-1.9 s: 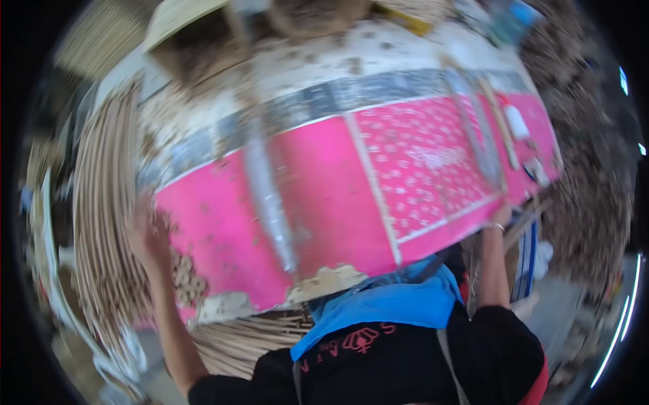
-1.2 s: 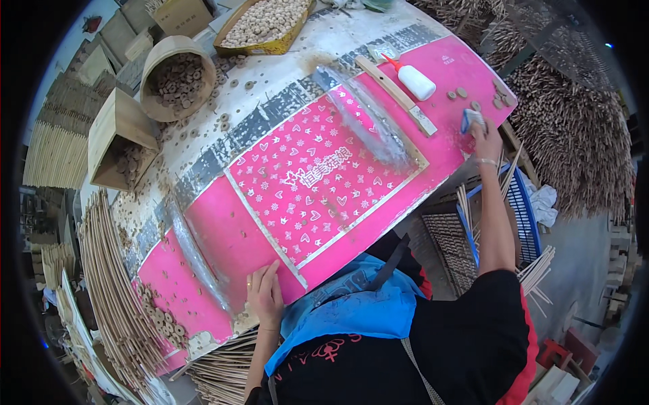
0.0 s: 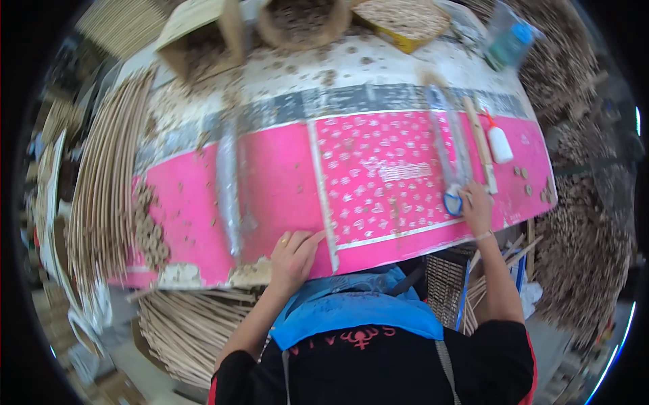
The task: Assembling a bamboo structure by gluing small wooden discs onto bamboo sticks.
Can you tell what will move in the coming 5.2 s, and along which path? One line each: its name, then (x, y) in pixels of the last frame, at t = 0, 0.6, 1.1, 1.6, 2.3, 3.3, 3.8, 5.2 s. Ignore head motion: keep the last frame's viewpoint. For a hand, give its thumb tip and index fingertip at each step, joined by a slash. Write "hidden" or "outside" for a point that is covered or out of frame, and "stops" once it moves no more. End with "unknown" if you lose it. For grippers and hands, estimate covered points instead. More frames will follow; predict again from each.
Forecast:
white work glove with blue cuff: (453, 200) (252, 249) (257, 193) (500, 202) (503, 217) stops
bundle of bamboo sticks: hidden hidden hidden (514, 359) (476, 359) (481, 353) (565, 366) (337, 194)
left hand: (313, 248)/(322, 232) (201, 259)/(196, 247) (194, 260)/(188, 250) (311, 218)/(318, 204) (438, 234)/(447, 227) (443, 235)/(454, 227) (522, 304)/(549, 260) (265, 227)/(280, 184)
right hand: (462, 192)/(467, 191) (249, 242)/(244, 236) (235, 217)/(237, 215) (505, 211)/(507, 208) (439, 362)/(434, 380) (451, 339)/(451, 343) (498, 273)/(503, 264) (390, 205)/(386, 191)

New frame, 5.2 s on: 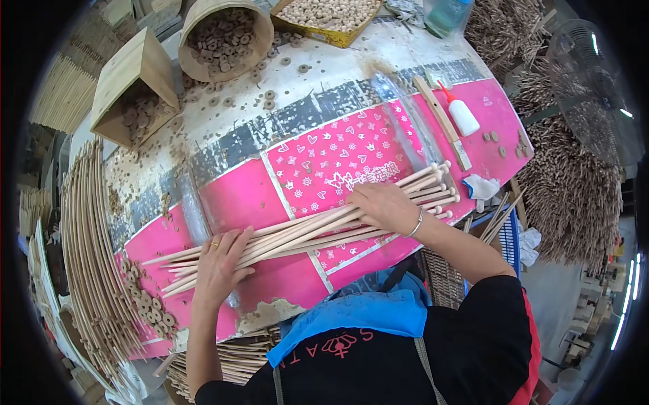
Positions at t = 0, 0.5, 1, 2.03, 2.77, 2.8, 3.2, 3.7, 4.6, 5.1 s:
bundle of bamboo sticks: (304, 231) (319, 176) (383, 88) (352, 106) (309, 116) (308, 117) (259, 99) (167, 92) (161, 113) (158, 125)
handful of wooden discs: hidden hidden hidden (219, 87) (213, 112) (212, 114) (209, 120) (208, 166) (179, 162) (213, 158)
left hand: (250, 272)/(249, 229) (251, 253)/(239, 235) (277, 103)/(268, 89) (210, 80)/(218, 79) (206, 102)/(209, 101) (206, 103)/(209, 102) (203, 110)/(205, 109) (197, 146)/(206, 148) (166, 148)/(175, 147) (211, 142)/(217, 144)
right hand: (363, 214)/(355, 202) (375, 174)/(370, 160) (444, 189)/(443, 181) (440, 210)/(434, 200) (421, 203)/(414, 192) (421, 203)/(414, 192) (397, 174)/(393, 159) (336, 118)/(332, 110) unknown

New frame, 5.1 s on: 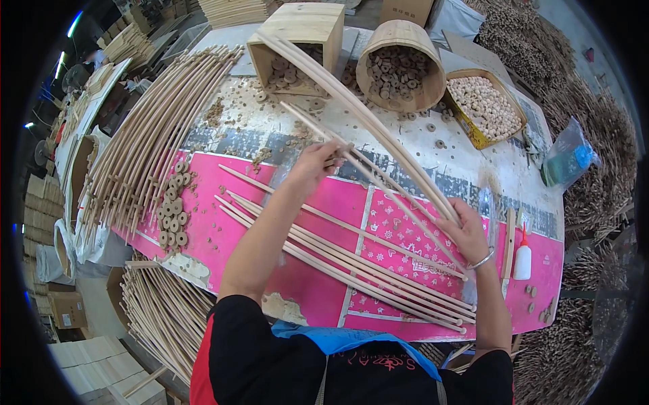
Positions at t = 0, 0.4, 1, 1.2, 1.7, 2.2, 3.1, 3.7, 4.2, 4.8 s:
bundle of bamboo sticks: (375, 127) (398, 166) (381, 194) (383, 194) (377, 129) (417, 144) (436, 176) (407, 184) (375, 145) (384, 188)
handful of wooden discs: (331, 159) (291, 147) (279, 139) (283, 137) hidden hidden hidden hidden hidden hidden
handful of wooden discs: hidden hidden hidden hidden hidden hidden (347, 104) (314, 119) (340, 146) (278, 131)
left hand: (339, 146)/(342, 151) (292, 130)/(301, 126) (276, 119)/(286, 115) (280, 118)/(288, 114) (362, 150)/(361, 155) (366, 132)/(367, 118) (347, 91)/(354, 94) (314, 96)/(327, 104) (345, 127)/(348, 135) (273, 119)/(282, 113)
right hand: (438, 222)/(441, 209) (457, 262)/(456, 256) (450, 290)/(452, 284) (451, 288)/(452, 280) (434, 224)/(437, 219) (466, 246)/(468, 237) (474, 280)/(473, 274) (460, 291)/(460, 284) (437, 228)/(440, 219) (455, 271)/(453, 270)

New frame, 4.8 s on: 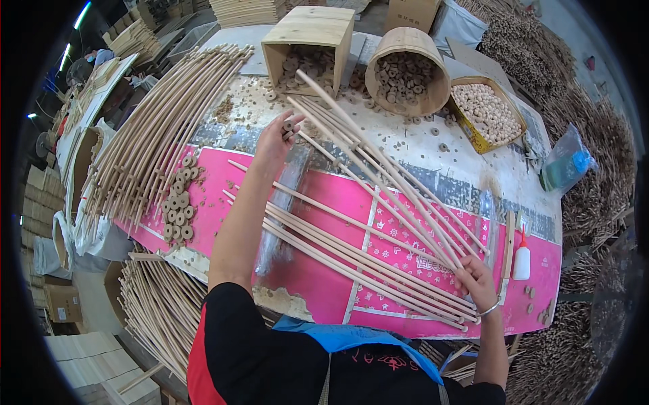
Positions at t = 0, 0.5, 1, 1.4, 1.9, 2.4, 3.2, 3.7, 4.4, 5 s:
bundle of bamboo sticks: (390, 187) (383, 196) (398, 156) (375, 196) (374, 201) (376, 156) hidden hidden hidden hidden
bundle of bamboo sticks: (342, 259) (342, 259) (342, 259) (342, 259) (342, 259) (342, 259) (350, 259) (485, 229) (480, 237) (483, 237)
handful of wooden discs: (288, 129) (288, 129) (325, 157) (282, 127) (281, 129) hidden hidden hidden hidden hidden
left hand: (284, 117)/(293, 112) (287, 113)/(291, 109) (328, 144)/(329, 136) (278, 118)/(277, 109) (279, 118)/(278, 107) (359, 133)/(341, 122) (237, 184)/(236, 169) (362, 135)/(369, 123) (420, 131)/(428, 127) (434, 150)/(441, 145)
right hand: (458, 270)/(456, 268) (453, 279)/(453, 278) (452, 226)/(453, 222) (455, 277)/(452, 267) (452, 279)/(447, 272) (434, 223)/(434, 213) (389, 291)/(393, 275) (455, 311)/(452, 306) (454, 317)/(452, 312) (456, 315)/(454, 312)

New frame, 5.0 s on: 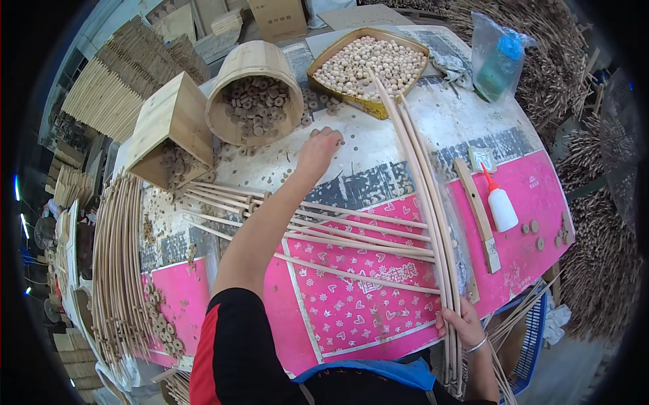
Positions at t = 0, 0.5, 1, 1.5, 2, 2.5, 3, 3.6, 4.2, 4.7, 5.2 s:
bundle of bamboo sticks: (434, 213) (371, 228) (324, 258) (311, 265) (253, 246) (244, 194) (265, 231) (265, 233) (268, 233) (246, 220) (255, 222)
handful of wooden discs: (335, 140) (250, 177) (202, 213) (199, 233) (210, 258) (199, 266) (185, 257) (183, 259) (170, 248) (187, 261) (193, 255)
left hand: (335, 148)/(339, 138) (237, 165)/(250, 161) (188, 203)/(200, 202) (185, 218)/(196, 220) (199, 242)/(213, 245) (197, 258)/(204, 251) (170, 248)/(177, 238) (170, 249)/(175, 240) (172, 251)/(173, 243) (178, 244)/(186, 236) (183, 253)/(186, 241)
right hand: (443, 311)/(442, 306) (429, 319)/(433, 296) (424, 325)/(427, 306) (412, 324)/(413, 305) (332, 279)/(338, 262) (330, 253)/(338, 241) (357, 282)/(359, 276) (353, 281)/(358, 275) (356, 284)/(359, 278) (325, 271)/(330, 262) (335, 269)/(334, 258)

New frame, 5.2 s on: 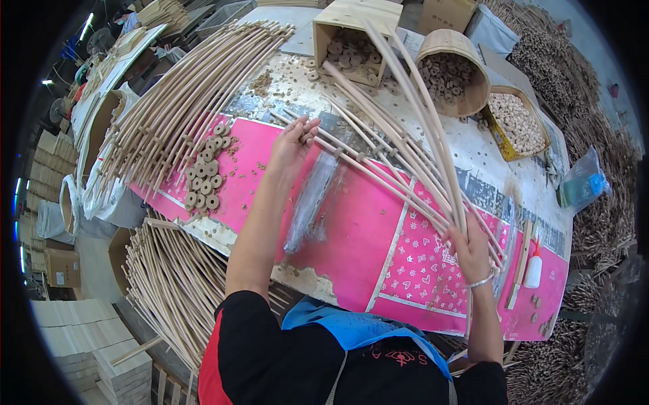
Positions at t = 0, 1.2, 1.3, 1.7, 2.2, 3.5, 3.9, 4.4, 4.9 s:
bundle of bamboo sticks: (434, 152) (428, 128) (436, 138) (411, 203) (404, 216) (482, 178) (480, 179) (481, 182) (453, 195)
handful of wooden discs: hidden hidden hidden hidden hidden hidden (390, 93) (404, 103) (380, 98)
left hand: (301, 125)/(308, 118) (339, 128)/(334, 126) (314, 125)/(317, 125) (295, 116)/(295, 109) (296, 114)/(296, 107) (399, 102)/(401, 88) (396, 98)/(394, 89) (410, 108)/(405, 106) (384, 99)/(387, 92)
right hand: (453, 226)/(453, 219) (449, 207)/(453, 201) (455, 217)/(455, 206) (447, 270)/(443, 271) (446, 281)/(446, 282) (488, 249)/(486, 246) (487, 255)/(483, 253) (486, 258)/(482, 256) (473, 266)/(470, 264)

